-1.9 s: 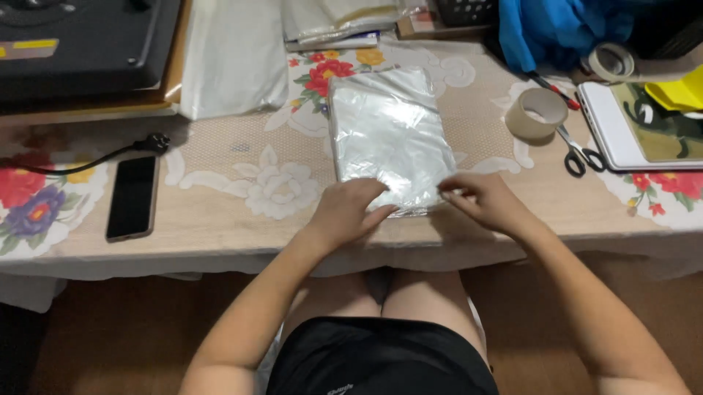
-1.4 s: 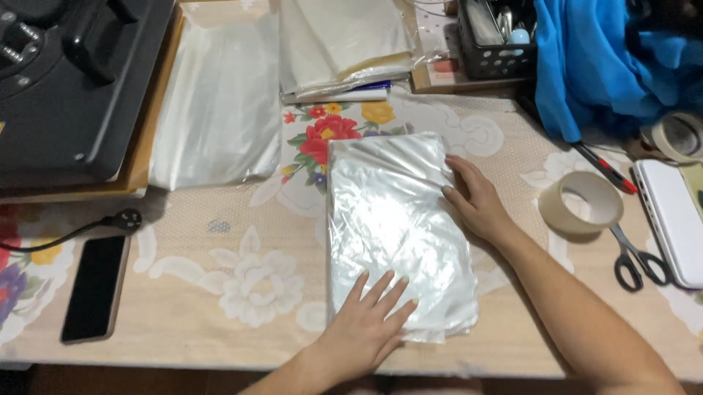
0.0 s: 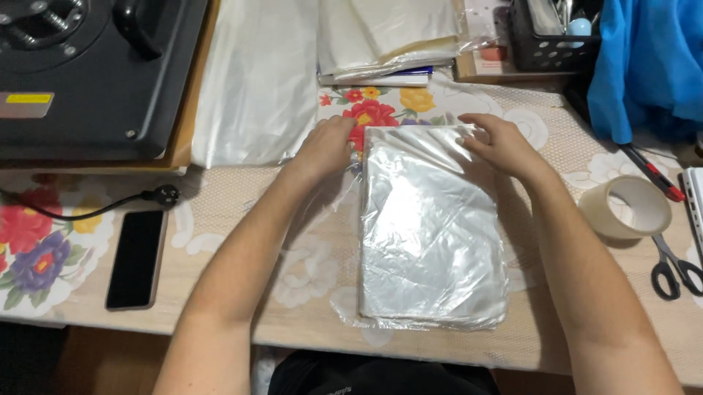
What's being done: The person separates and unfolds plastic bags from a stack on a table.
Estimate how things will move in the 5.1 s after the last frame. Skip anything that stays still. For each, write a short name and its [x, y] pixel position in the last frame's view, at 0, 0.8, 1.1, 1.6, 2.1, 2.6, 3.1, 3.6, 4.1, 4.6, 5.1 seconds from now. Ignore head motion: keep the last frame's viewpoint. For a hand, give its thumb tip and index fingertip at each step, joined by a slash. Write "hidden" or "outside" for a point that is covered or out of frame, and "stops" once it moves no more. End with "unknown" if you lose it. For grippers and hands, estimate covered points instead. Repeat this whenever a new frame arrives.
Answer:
left hand: [351, 142]/[359, 128] [437, 200]/[443, 167] [445, 198]/[455, 176] [433, 197]/[440, 186] [344, 155]/[341, 154] [350, 141]/[352, 133] [373, 144]/[371, 127] [390, 143]/[395, 123] [423, 214]/[431, 193] [444, 321]/[460, 290] [445, 308]/[452, 286]
right hand: [461, 144]/[457, 122] [461, 261]/[461, 201] [474, 288]/[453, 266] [482, 251]/[470, 238] [400, 149]/[401, 126] [397, 140]/[397, 129] [405, 136]/[401, 130] [410, 146]/[412, 130] [434, 149]/[441, 123] [498, 188]/[500, 174] [498, 191]/[501, 181]

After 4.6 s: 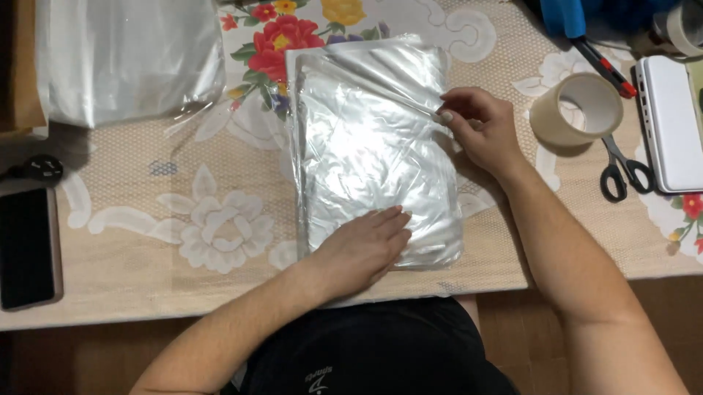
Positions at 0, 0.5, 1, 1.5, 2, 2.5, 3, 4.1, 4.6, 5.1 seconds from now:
crinkled bundle of clear plastic bags: [377, 159] [376, 157] [378, 159] [375, 159] [376, 157] [380, 152] [380, 156] [408, 128] [480, 149] [481, 142]
smooth folded stack of clear plastic bags: hidden hidden hidden hidden hidden hidden hidden [323, 150] [359, 153] [351, 150]
left hand: [395, 263]/[410, 228] [395, 250]/[402, 226] [398, 236]/[411, 213] [339, 211]/[313, 171] [195, 209]/[189, 225] [432, 178]/[423, 177] [300, 157]/[289, 136] [389, 126]/[397, 89] [309, 76]/[296, 53] [310, 129]/[282, 110]
right hand: [442, 109]/[443, 92] [443, 113]/[445, 100] [442, 112]/[443, 100] [448, 110]/[449, 95] [438, 115]/[457, 91] [456, 92]/[457, 108] [429, 122]/[451, 124] [472, 101]/[458, 98] [513, 117]/[515, 96] [517, 120]/[525, 106]

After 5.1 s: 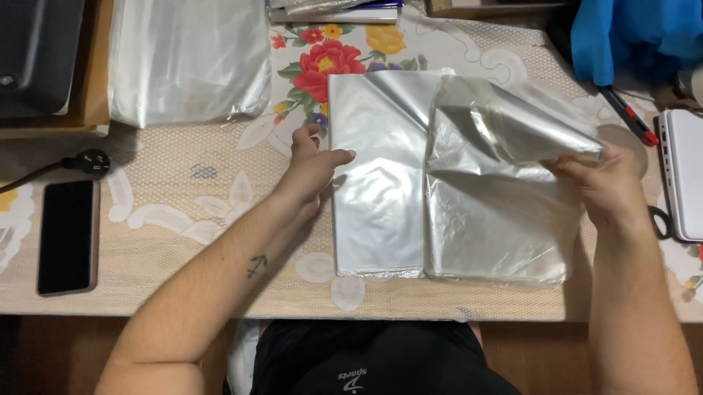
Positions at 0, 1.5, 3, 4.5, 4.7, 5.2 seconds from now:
crinkled bundle of clear plastic bags: [507, 178] [490, 133] stops
smooth folded stack of clear plastic bags: [382, 173] [340, 191] [339, 191] [328, 201] [321, 200] [318, 203]
left hand: [348, 151]/[321, 129] [345, 296]/[358, 254] [216, 254]/[211, 252] [326, 215]/[293, 167] [317, 213]/[283, 166] [345, 254]/[314, 199]
right hand: [544, 161]/[552, 148] [462, 160]/[476, 106] [383, 258]/[374, 242] [378, 109]/[375, 97] [359, 117]/[361, 93] [383, 228]/[372, 214]

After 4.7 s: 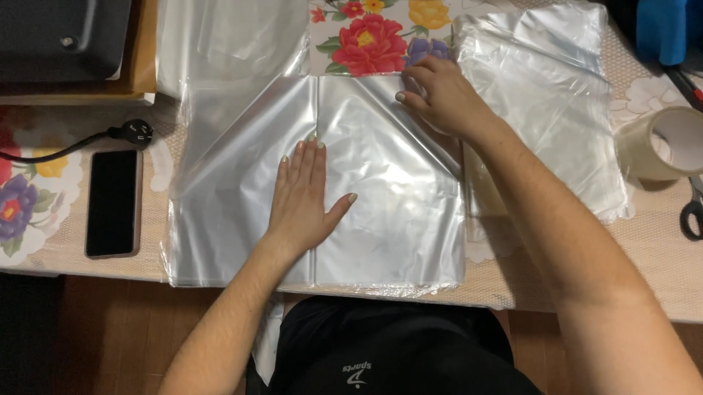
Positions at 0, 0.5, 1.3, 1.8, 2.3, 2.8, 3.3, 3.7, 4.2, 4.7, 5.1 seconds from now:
left hand: [354, 194]/[321, 146] [383, 236]/[354, 179] [338, 89]/[335, 84] [352, 81]/[354, 79] [383, 199]/[383, 147] [372, 284]/[377, 256] [347, 243]/[357, 218] [227, 251]/[237, 264] [345, 203]/[329, 165] [326, 144]/[306, 112] [332, 85]/[338, 67]
right hand: [399, 97]/[403, 73] [424, 211]/[413, 196] [406, 251]/[396, 224] [404, 250]/[394, 223] [404, 249]/[395, 223] [438, 292]/[397, 228] [485, 179]/[489, 138] [413, 225]/[401, 194] [406, 224]/[397, 196] [406, 222]/[394, 193] [408, 224]/[398, 198]

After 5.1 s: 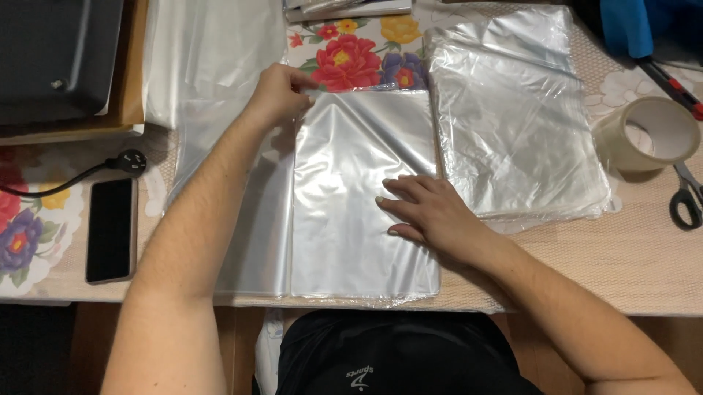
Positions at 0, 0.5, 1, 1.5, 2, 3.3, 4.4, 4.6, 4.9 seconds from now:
left hand: [312, 101]/[317, 84] [310, 91]/[321, 93] [365, 88]/[345, 99] [387, 77]/[393, 83] [247, 49]/[249, 53] [310, 147]/[299, 115] [314, 104]/[313, 90] [317, 111]/[320, 104] [377, 287]/[379, 240]
right hand: [390, 230]/[379, 205] [389, 231]/[378, 205] [389, 231]/[379, 206] [457, 173]/[466, 131] [390, 219]/[383, 197] [390, 218]/[382, 200] [390, 218]/[382, 201] [390, 217]/[383, 201] [407, 219]/[384, 203]

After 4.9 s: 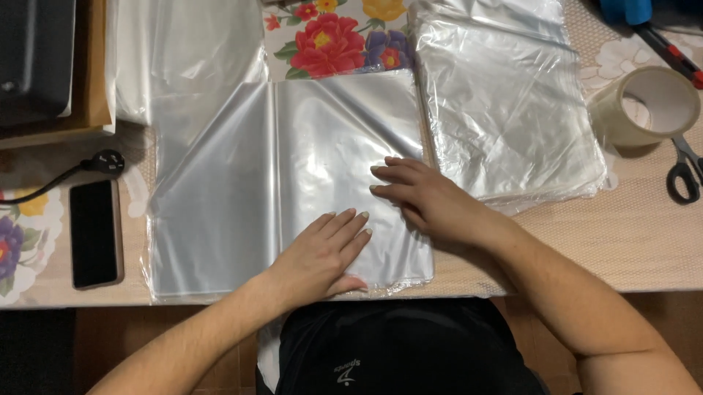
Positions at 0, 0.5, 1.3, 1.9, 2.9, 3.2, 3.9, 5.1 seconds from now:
left hand: [367, 279]/[367, 231] [369, 285]/[365, 237] [326, 248]/[349, 225] [354, 264]/[380, 247] [216, 253]/[143, 254] [197, 276]/[170, 263] [286, 179]/[275, 160] [294, 78]/[286, 72]
right hand: [394, 208]/[370, 193] [391, 244]/[371, 208] [408, 268]/[366, 197] [397, 262]/[363, 195] [387, 241]/[369, 220] [383, 243]/[367, 220] [383, 249]/[366, 225] [332, 96]/[319, 61]

